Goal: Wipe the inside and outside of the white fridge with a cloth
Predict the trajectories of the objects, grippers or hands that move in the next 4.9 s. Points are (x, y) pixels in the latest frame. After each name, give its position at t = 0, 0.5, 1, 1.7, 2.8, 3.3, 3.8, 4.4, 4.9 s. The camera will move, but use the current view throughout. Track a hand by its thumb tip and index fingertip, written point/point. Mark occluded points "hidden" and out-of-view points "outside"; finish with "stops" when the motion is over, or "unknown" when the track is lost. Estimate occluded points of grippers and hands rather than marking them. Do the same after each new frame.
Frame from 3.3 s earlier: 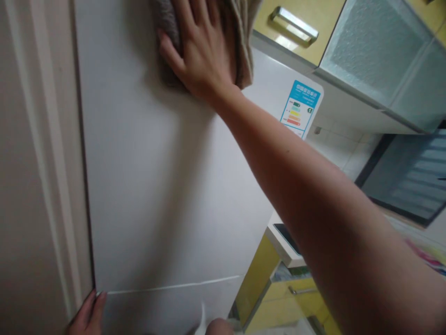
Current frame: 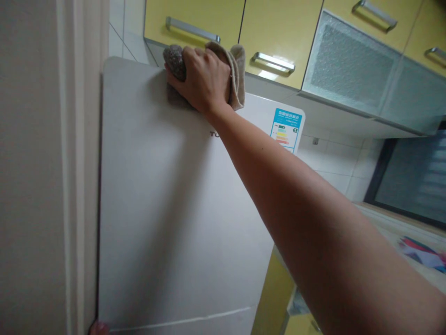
gray-brown cleaning cloth: (209, 73) (150, 123) (141, 229) (225, 251) (272, 252) (220, 231) (229, 84) (242, 240) (150, 281)
right hand: (165, 64)/(182, 67) (100, 145)/(122, 134) (104, 255)/(120, 252) (203, 280)/(197, 263) (287, 100)/(277, 114) (286, 99)/(276, 112) (286, 101)/(281, 114) (288, 100)/(290, 115) (289, 102)/(285, 114)

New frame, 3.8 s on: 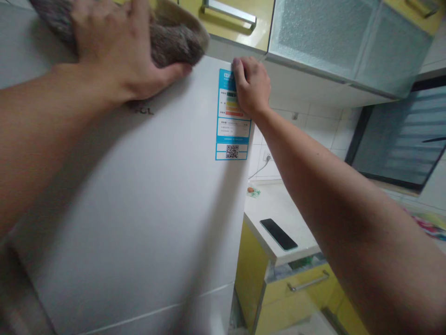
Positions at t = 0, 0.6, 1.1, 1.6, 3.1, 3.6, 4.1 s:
gray-brown cleaning cloth: (132, 28) (210, 226) (115, 281) hidden hidden (67, 317) (87, 331)
left hand: (189, 65)/outside (213, 245)/(222, 234) (119, 299)/(140, 289) unknown
right hand: (235, 59)/(233, 78) (236, 57)/(241, 77) (238, 60)/(237, 77) (241, 57)/(237, 75) (243, 58)/(240, 74) (245, 56)/(235, 70) (243, 56)/(239, 64)

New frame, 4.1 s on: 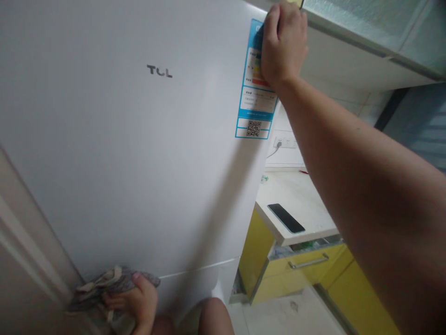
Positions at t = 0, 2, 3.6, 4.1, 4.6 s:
gray-brown cleaning cloth: (111, 287) hidden outside (196, 184) (121, 265)
right hand: (277, 6)/(268, 21) outside/(258, 45) outside/(257, 38) (272, 2)/(259, 40) (273, 5)/(261, 39)

